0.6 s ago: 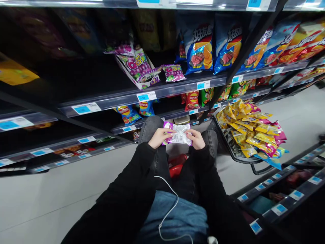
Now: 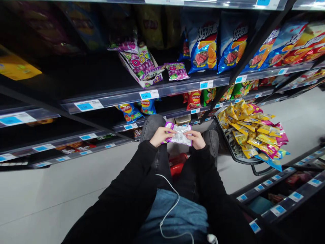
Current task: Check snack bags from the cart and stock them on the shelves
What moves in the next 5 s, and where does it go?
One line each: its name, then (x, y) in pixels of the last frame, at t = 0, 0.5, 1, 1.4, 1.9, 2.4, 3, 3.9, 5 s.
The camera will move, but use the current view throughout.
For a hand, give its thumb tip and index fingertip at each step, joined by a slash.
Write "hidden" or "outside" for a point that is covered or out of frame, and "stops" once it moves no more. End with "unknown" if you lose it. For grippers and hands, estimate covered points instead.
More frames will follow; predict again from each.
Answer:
purple grape candy packet: (178, 134) (178, 133) (178, 130) (176, 129) (178, 130) (178, 133) (179, 141) (179, 134) (176, 132)
left hand: (176, 135)/(177, 133) (177, 134)/(173, 134) (176, 131)/(173, 128) (172, 129)/(169, 127) (179, 133)/(174, 126) (180, 137)/(177, 130) (183, 138)/(178, 136) (175, 138)/(173, 135) (167, 131)/(163, 122)
right hand: (186, 137)/(185, 134) (186, 133)/(189, 137) (185, 131)/(191, 126) (186, 132)/(187, 132) (184, 134)/(185, 126) (182, 139)/(185, 129) (182, 143)/(183, 132) (189, 130)/(188, 132) (188, 131)/(191, 127)

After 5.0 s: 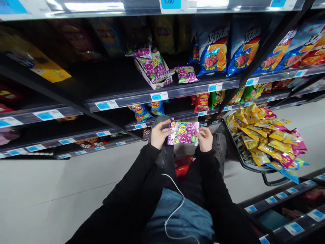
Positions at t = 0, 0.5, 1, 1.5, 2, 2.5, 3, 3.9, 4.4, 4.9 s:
purple grape candy packet: (183, 133) (188, 115) (187, 72) (191, 69) stops
purple grape candy packet: (163, 76) (163, 76) (154, 66) (166, 69) (186, 132) (187, 133) (186, 136) (185, 130) (186, 129) (190, 131)
left hand: (175, 132)/(171, 122) (178, 103)/(180, 92) (153, 63)/(153, 67) (148, 71)/(152, 75) (180, 130)/(183, 122) (184, 138)/(185, 131) (182, 137)/(182, 135) (180, 132)/(177, 126) (179, 128)/(180, 129) (181, 130)/(183, 129)
right hand: (195, 132)/(198, 128) (198, 121)/(198, 117) (191, 69)/(195, 71) (196, 86)/(178, 96) (194, 132)/(194, 125) (191, 138)/(192, 132) (189, 138)/(192, 137) (190, 133)/(194, 136) (192, 132)/(194, 128) (195, 131)/(193, 130)

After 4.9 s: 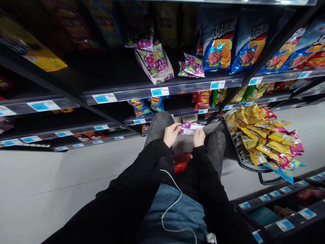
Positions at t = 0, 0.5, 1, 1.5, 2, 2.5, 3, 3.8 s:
purple grape candy packet: (189, 128) (189, 131) (195, 132) (185, 139) (183, 137) (183, 137) (186, 136) (187, 127)
left hand: (181, 127)/(183, 126) (185, 134)/(186, 134) (192, 142)/(193, 136) unknown
right hand: (195, 129)/(193, 128) (197, 128)/(196, 128) (203, 126)/(200, 124) (189, 129)/(187, 128) (190, 128)/(188, 128) (187, 126)/(189, 129) (188, 132)/(189, 131) (198, 127)/(197, 126)

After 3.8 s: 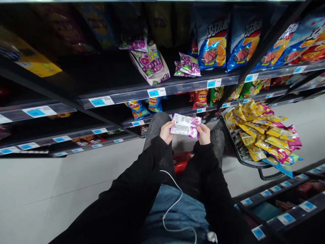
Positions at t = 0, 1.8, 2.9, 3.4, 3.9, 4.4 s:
purple grape candy packet: (185, 126) hidden (190, 56) stops
purple grape candy packet: (135, 45) (135, 45) hidden (179, 119) (195, 122) (192, 125)
right hand: (196, 125)/(195, 125) (188, 134)/(187, 135) (187, 134)/(188, 136) (205, 122)/(197, 120) (205, 128)/(203, 127) (202, 128)/(203, 122)

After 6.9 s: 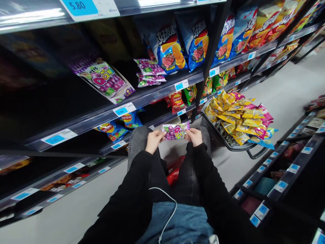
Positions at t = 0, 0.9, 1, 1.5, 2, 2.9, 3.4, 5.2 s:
purple grape candy packet: (176, 131) (175, 131) (174, 131) (174, 132) (175, 133) (170, 145) (174, 136) (172, 135)
left hand: (167, 134)/(164, 137) (163, 132)/(164, 130) (166, 134)/(163, 130) (168, 135)/(167, 133) (166, 133)/(164, 124) (172, 143)/(178, 143) (176, 138)/(172, 132) (169, 137)/(168, 128)

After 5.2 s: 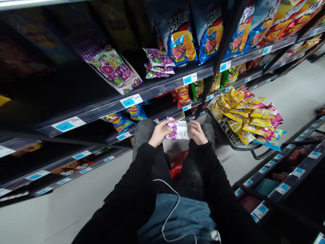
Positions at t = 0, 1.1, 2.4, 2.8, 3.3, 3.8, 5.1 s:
left hand: (174, 131)/(174, 122) (175, 131)/(173, 131) (178, 131)/(176, 130) (178, 132)/(177, 129) (177, 134)/(179, 132) (178, 134)/(179, 131) (178, 131)/(175, 124)

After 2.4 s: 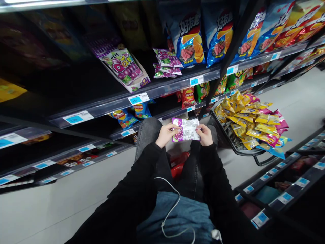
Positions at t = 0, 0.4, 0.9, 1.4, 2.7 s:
left hand: (182, 131)/(180, 130) (182, 132)/(181, 129) (181, 134)/(182, 132) (182, 134)/(183, 131) (182, 131)/(179, 124)
right hand: (195, 129)/(196, 130) (191, 131)/(193, 131) (190, 134)/(192, 132) (189, 133)/(189, 131) (192, 130)/(194, 124)

